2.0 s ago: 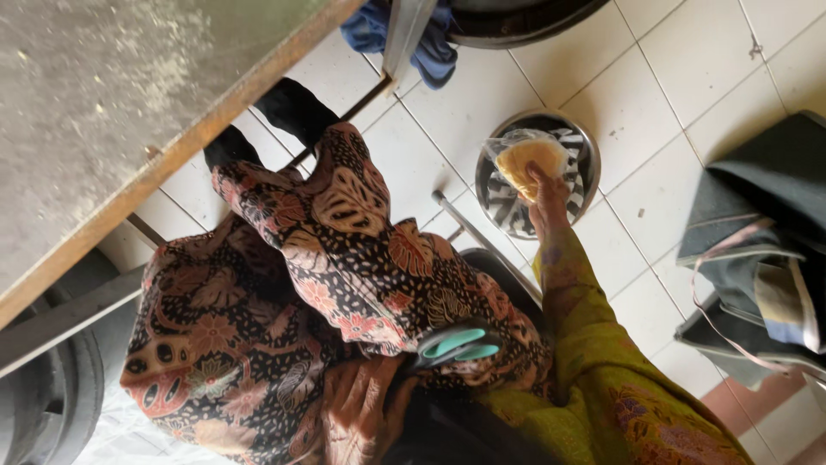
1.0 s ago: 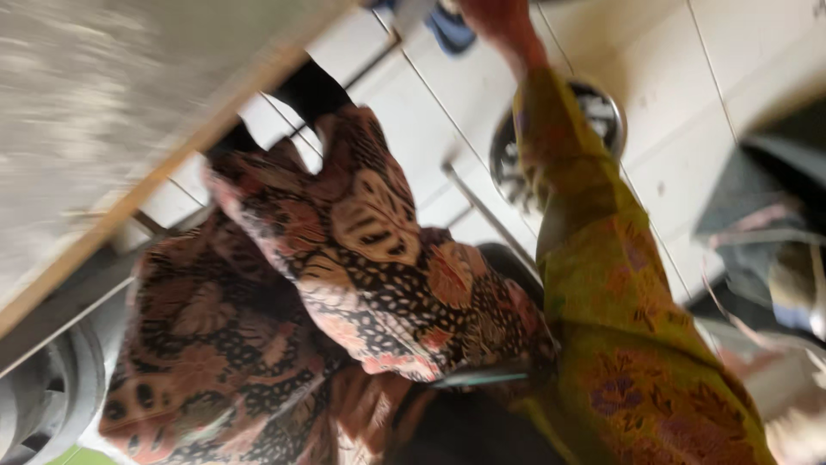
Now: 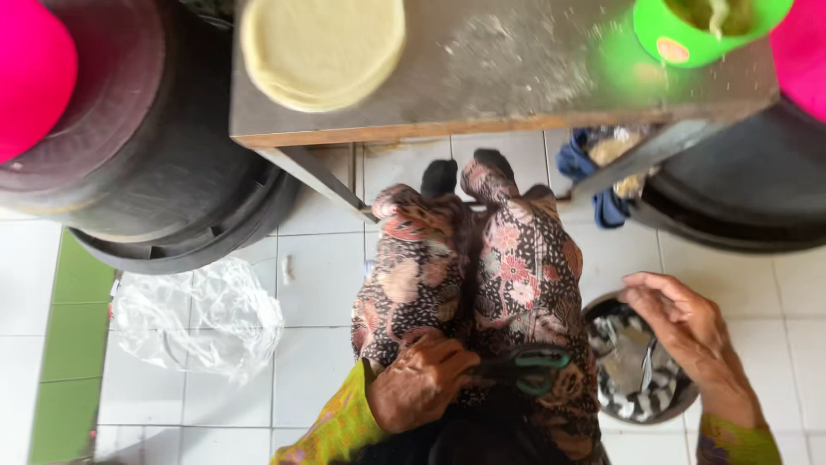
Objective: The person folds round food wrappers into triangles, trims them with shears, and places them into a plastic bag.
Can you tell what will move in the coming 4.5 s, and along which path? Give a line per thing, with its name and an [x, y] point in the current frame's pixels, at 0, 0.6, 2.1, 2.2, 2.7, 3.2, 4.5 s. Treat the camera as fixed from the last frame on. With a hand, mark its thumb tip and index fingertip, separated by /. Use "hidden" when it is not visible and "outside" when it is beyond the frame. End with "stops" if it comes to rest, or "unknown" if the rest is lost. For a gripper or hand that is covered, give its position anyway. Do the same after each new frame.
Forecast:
stack of round pale yellow wrappers: [323, 41] [236, 52] [325, 211] [323, 211] [318, 212] [314, 215] [317, 244]
left hand: [469, 381]/[474, 360] [415, 370]/[405, 324] [248, 243]/[264, 202] [246, 246]/[262, 205] [236, 257]/[247, 207] [237, 267]/[248, 216] [222, 294]/[249, 224]
right hand: [628, 292]/[622, 277] [259, 143]/[240, 105] [316, 315]/[302, 293] [312, 308]/[299, 296] [315, 341]/[286, 320] [306, 321]/[287, 313] [307, 314]/[275, 300]

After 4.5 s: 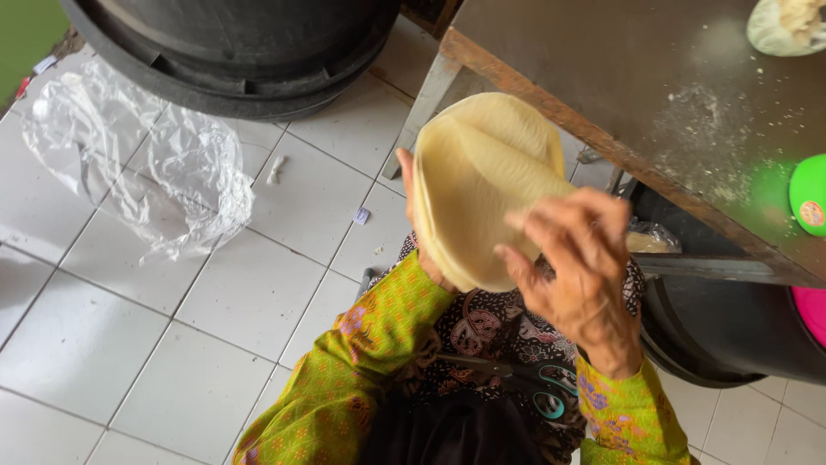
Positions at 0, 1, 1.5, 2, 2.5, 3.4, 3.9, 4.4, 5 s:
stack of round pale yellow wrappers: [488, 189] [492, 238] [517, 254] [519, 262] [515, 270] [514, 258] [522, 261] [511, 265] [538, 260]
left hand: [394, 153]/[491, 126] [417, 179]/[459, 160] [482, 233]/[489, 215] [483, 224]/[492, 221] [473, 226]/[477, 226] [469, 237]/[473, 236] [487, 245]/[487, 214] [472, 225]/[475, 219] [460, 261]/[472, 251]
right hand: [501, 250]/[514, 220] [580, 224]/[560, 207] [578, 237]/[570, 224] [570, 239]/[564, 229] [577, 256]/[573, 236] [565, 287]/[566, 262] [573, 281]/[573, 256] [569, 273]/[560, 265] [603, 306]/[602, 301]

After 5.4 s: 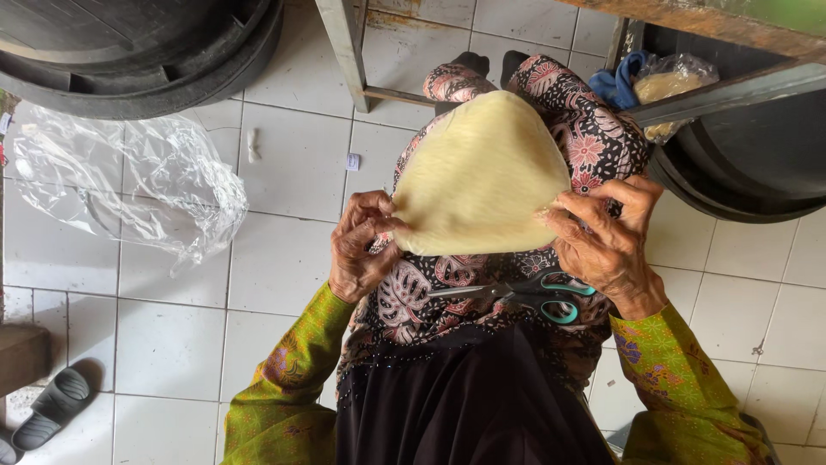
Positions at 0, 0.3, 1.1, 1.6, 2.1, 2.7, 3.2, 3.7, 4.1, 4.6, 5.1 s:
stack of round pale yellow wrappers: [479, 181] [480, 190] [469, 210] [483, 209] [410, 174] [412, 182] [454, 204] [457, 214] [435, 251] [433, 244] [434, 238]
left hand: [412, 241]/[409, 230] [400, 238]/[394, 224] [418, 198]/[406, 173] [429, 208]/[402, 174] [404, 164]/[437, 127] [353, 135]/[421, 97] [341, 181]/[401, 163] [401, 184]/[406, 163] [366, 221]/[372, 225] [376, 226]/[388, 197] [352, 180]/[396, 181]
right hand: [557, 217]/[546, 217] [567, 230]/[556, 220] [528, 208]/[527, 178] [545, 216]/[535, 179] [418, 260]/[385, 239] [525, 198]/[505, 169] [515, 216]/[512, 190] [517, 214]/[517, 200] [491, 264]/[485, 257] [491, 273]/[477, 270] [494, 276]/[474, 270]

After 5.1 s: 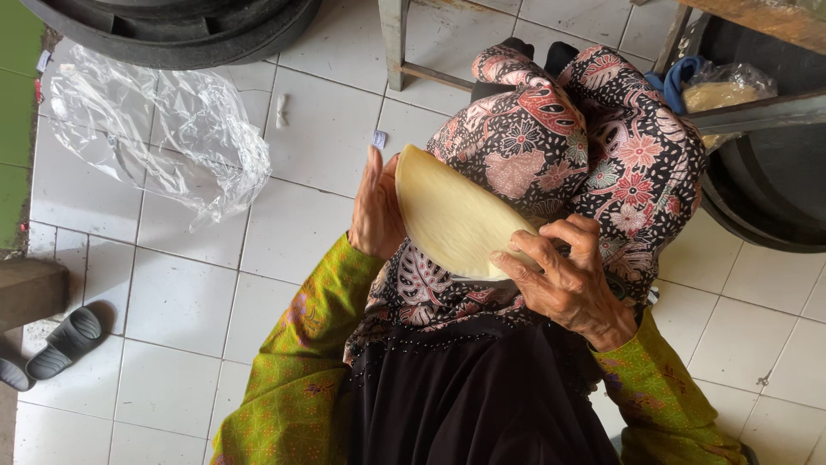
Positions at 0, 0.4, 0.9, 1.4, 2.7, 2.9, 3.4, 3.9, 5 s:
stack of round pale yellow wrappers: [460, 220] [463, 215] [462, 205] [493, 211] [508, 166] [489, 159] [472, 154] [412, 110] [379, 91]
black and teal scissors: [497, 280] [497, 280] [497, 280] [497, 280] [497, 280] [497, 280] [497, 280] [497, 280] [558, 314]
left hand: [385, 151]/[427, 158] [429, 178]/[429, 161] [420, 157]/[424, 150] [506, 197]/[484, 155] [500, 174]/[498, 141] [479, 146]/[482, 125] [449, 119]/[464, 103] [376, 86]/[397, 68] [335, 65]/[369, 42]
right hand: [515, 265]/[497, 256] [527, 238]/[532, 222] [542, 228]/[540, 211] [538, 201]/[530, 155] [564, 119]/[552, 99] [535, 138]/[517, 121] [537, 165]/[497, 156] [532, 326]/[534, 292] [569, 340]/[556, 292]

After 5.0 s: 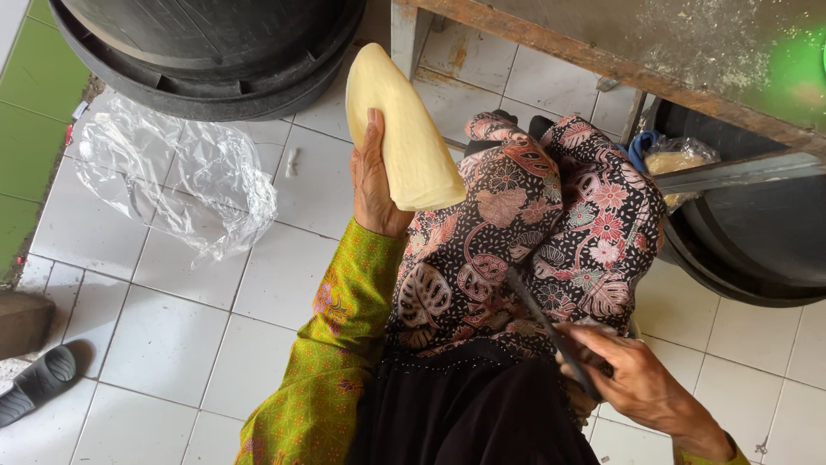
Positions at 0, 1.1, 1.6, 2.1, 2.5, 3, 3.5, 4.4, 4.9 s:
stack of round pale yellow wrappers: [404, 134] [439, 158] [469, 190] [459, 194] [463, 197] [460, 199] [459, 196] [460, 202] [461, 203]
black and teal scissors: [558, 338] [539, 300] [559, 307] [557, 297] [560, 303] [546, 311] [537, 310] [549, 281] [539, 286]
left hand: [371, 112]/[397, 97] [422, 146]/[427, 129] [462, 189]/[439, 154] [471, 215]/[430, 166] [472, 214]/[436, 164] [469, 217]/[435, 167] [468, 216]/[433, 166] [466, 219]/[447, 173] [466, 222]/[447, 177]
right hand: [568, 368]/[554, 321] [593, 361]/[493, 314] [606, 353]/[516, 322] [593, 335]/[507, 317] [598, 346]/[509, 325] [579, 349]/[507, 334] [553, 340]/[503, 336] [579, 319]/[490, 307] [560, 329]/[495, 314]

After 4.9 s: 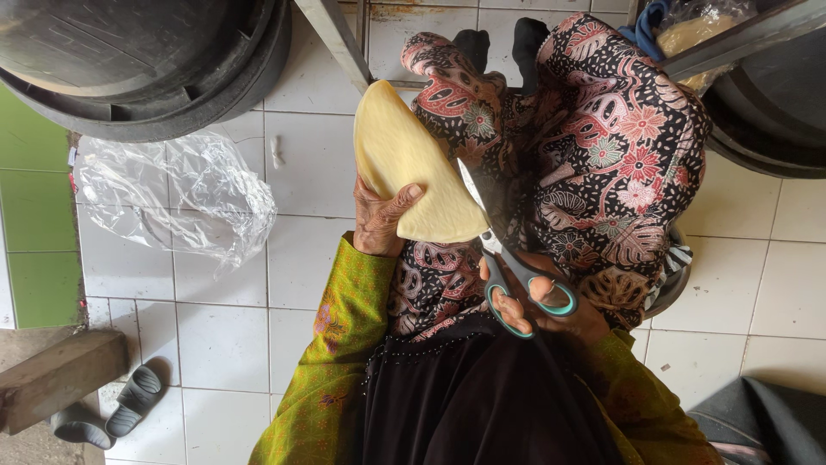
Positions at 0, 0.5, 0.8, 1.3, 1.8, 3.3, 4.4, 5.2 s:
stack of round pale yellow wrappers: [414, 168] [410, 172] [409, 172] [408, 183] [414, 187] [439, 190] [433, 185] [444, 169]
black and teal scissors: [501, 252] [500, 249] [501, 255] [508, 270] [514, 275] [536, 236] [539, 243] [539, 234]
left hand: [422, 191]/[395, 142] [422, 192]/[397, 145] [420, 193]/[396, 146] [425, 203]/[408, 150] [428, 212]/[411, 161] [468, 217]/[410, 161] [421, 183]/[377, 133] [452, 186]/[402, 135]
right hand: [549, 284]/[485, 276] [553, 280]/[479, 273] [554, 285]/[477, 277] [548, 287]/[485, 290] [568, 314]/[485, 290] [577, 248]/[514, 260] [562, 238]/[526, 260] [586, 254]/[523, 258]

